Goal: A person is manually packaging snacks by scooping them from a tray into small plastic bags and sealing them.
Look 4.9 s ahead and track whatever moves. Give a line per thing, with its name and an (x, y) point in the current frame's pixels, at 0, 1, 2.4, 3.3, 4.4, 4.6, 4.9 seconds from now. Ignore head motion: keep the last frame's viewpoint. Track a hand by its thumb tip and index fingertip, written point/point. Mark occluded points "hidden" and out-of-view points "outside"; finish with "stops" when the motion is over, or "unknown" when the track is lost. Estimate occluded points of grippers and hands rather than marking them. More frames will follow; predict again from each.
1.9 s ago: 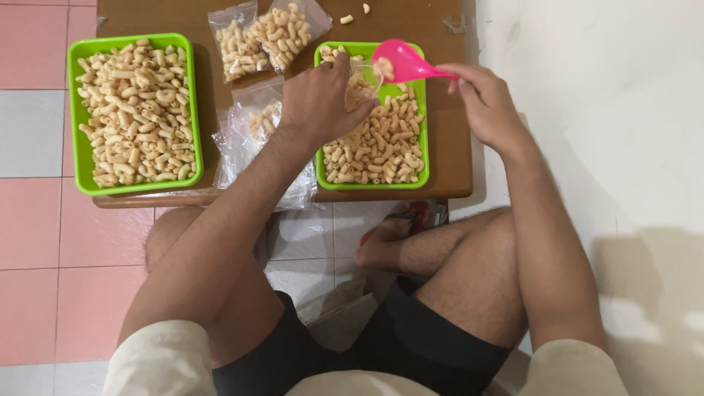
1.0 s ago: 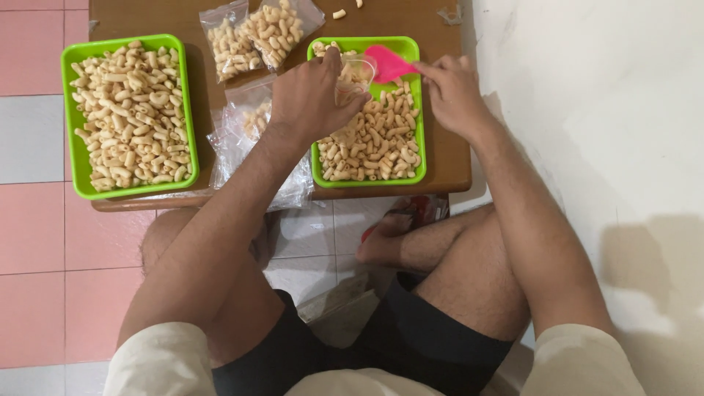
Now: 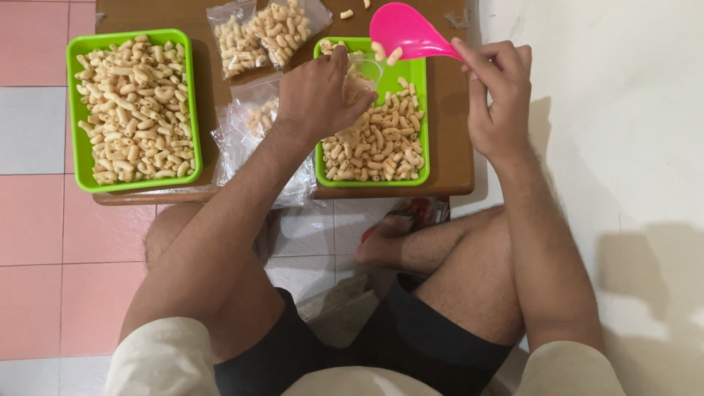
pink plastic scoop: (409, 35) (403, 79) (408, 72) (429, 82) stops
clear zip bag of snacks: (357, 95) (354, 95) (355, 96) (369, 85) (373, 89) (372, 89) (373, 95)
left hand: (377, 92)/(339, 60) (373, 93)/(335, 65) (357, 75)/(343, 70) (385, 92)/(368, 64) (376, 101)/(372, 65) (377, 77)/(373, 65) (378, 84)/(370, 74)
right hand: (477, 65)/(455, 39) (448, 81)/(425, 68) (457, 78)/(438, 63) (371, 112)/(365, 98) (374, 110)/(358, 107) (375, 108)/(362, 109) (388, 94)/(366, 96)

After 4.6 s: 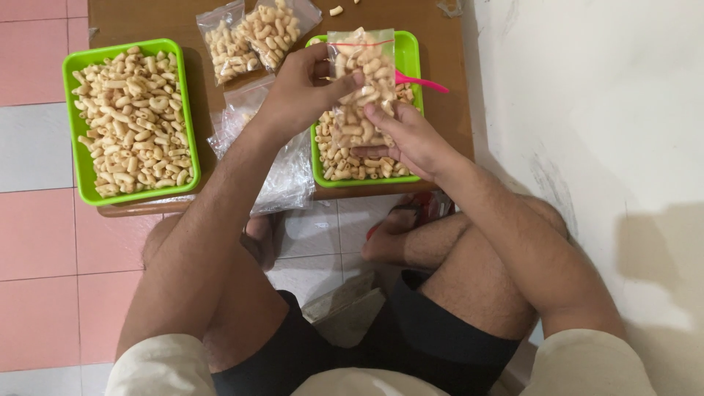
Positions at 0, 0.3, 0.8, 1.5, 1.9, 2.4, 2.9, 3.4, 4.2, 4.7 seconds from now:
clear zip bag of snacks: (362, 88) (364, 93) (365, 96) (368, 102) (370, 102) (366, 106) (371, 108) (364, 97) (366, 88) (365, 100)
left hand: (364, 76)/(361, 63) (367, 83)/(359, 73) (367, 92)/(359, 88) (368, 95)/(374, 80) (367, 93)/(369, 99) (365, 82)/(349, 97) (366, 92)/(363, 96) (363, 89)/(354, 74) (366, 107)/(345, 107) (370, 102)/(356, 111)
right hand: (366, 107)/(354, 109) (379, 92)/(358, 95) (386, 87)/(371, 88) (387, 87)/(376, 86) (387, 87)/(377, 90) (378, 95)/(370, 91) (375, 93)/(374, 90) (379, 98)/(383, 80) (376, 98)/(372, 89) (374, 98)/(371, 88)

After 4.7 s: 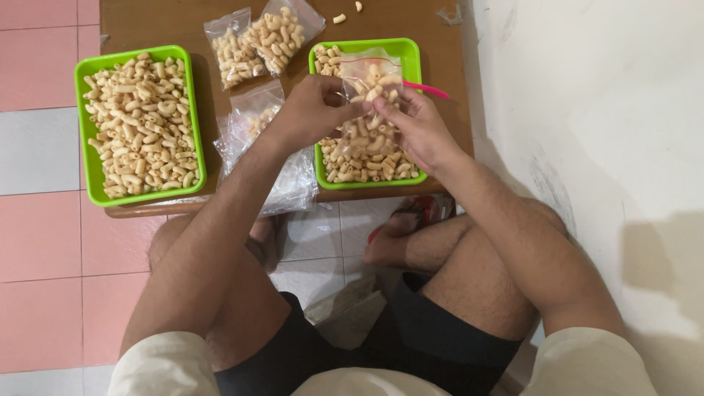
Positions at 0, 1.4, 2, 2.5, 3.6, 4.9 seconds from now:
clear zip bag of snacks: (368, 103) (370, 115) (367, 107) (377, 87) (376, 113) (377, 108)
left hand: (373, 105)/(359, 113) (363, 100)/(349, 111) (351, 85)/(355, 98) (354, 63)/(347, 66) (378, 102)/(382, 98) (370, 88)/(370, 88)
right hand: (377, 101)/(374, 92) (374, 103)/(372, 113) (390, 89)/(379, 97) (401, 73)/(393, 81) (386, 96)/(388, 92) (395, 89)/(396, 88)

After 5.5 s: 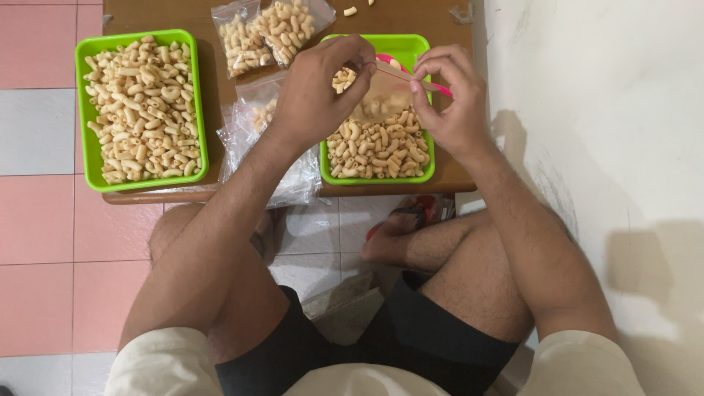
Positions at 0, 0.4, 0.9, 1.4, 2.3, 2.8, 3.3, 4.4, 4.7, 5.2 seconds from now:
clear zip bag of snacks: (383, 92) (379, 89) (375, 81) (368, 77) hidden hidden (251, 77) (234, 85) (250, 89) (280, 80)
clear zip bag with a few snacks: (262, 110) (262, 110) (262, 110) (262, 110) (262, 110) (262, 110) (234, 134) (215, 51) (220, 49) (304, 77)
left hand: (368, 69)/(372, 69) (360, 59)/(364, 61) (349, 50)/(353, 56) (338, 47)/(345, 47) (294, 126)/(308, 102) (279, 89)/(278, 92) (265, 63)/(239, 56) (252, 67)/(226, 61) (290, 75)/(258, 64) (308, 56)/(291, 50)
right hand: (414, 79)/(416, 79) (418, 75)/(419, 76) (425, 72)/(426, 75) (430, 70)/(430, 73) (416, 81)/(420, 79) (410, 87)/(415, 84) (319, 143)/(304, 124) (307, 68)/(297, 33) (302, 83)/(296, 47) (350, 59)/(354, 36)

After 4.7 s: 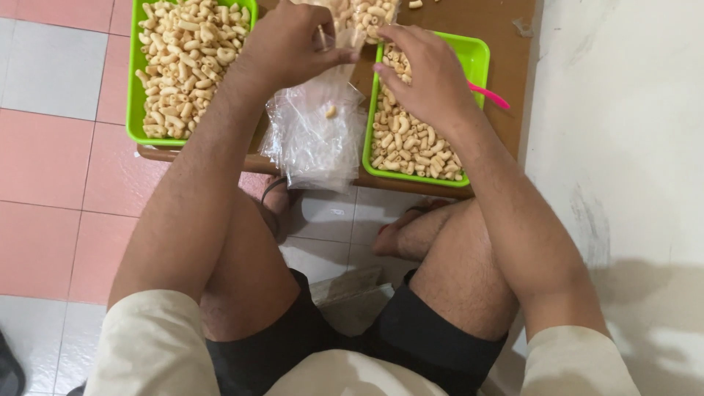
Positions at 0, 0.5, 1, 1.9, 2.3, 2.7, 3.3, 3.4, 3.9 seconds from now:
clear zip bag of snacks: (321, 66) (360, 63) (350, 47) (331, 17) stops
clear zip bag with a few snacks: (365, 20) (457, 63) (465, 61) (493, 72) (464, 61) (470, 69) (467, 111) (462, 115) (431, 85)
left hand: (359, 59)/(327, 43) (386, 43)/(370, 33) (409, 57)/(407, 21) (424, 61)/(415, 67) (394, 40)/(381, 52) (414, 51)/(409, 50) (417, 154)/(446, 96) (413, 157)/(440, 106) (395, 109)/(396, 74)
right hand: (374, 69)/(376, 32) (426, 53)/(437, 30) (437, 56)/(451, 32) (425, 55)/(449, 41) (430, 73)/(423, 71) (430, 97)/(409, 96) (426, 136)/(412, 118) (424, 145)/(406, 110) (479, 81)/(476, 64)

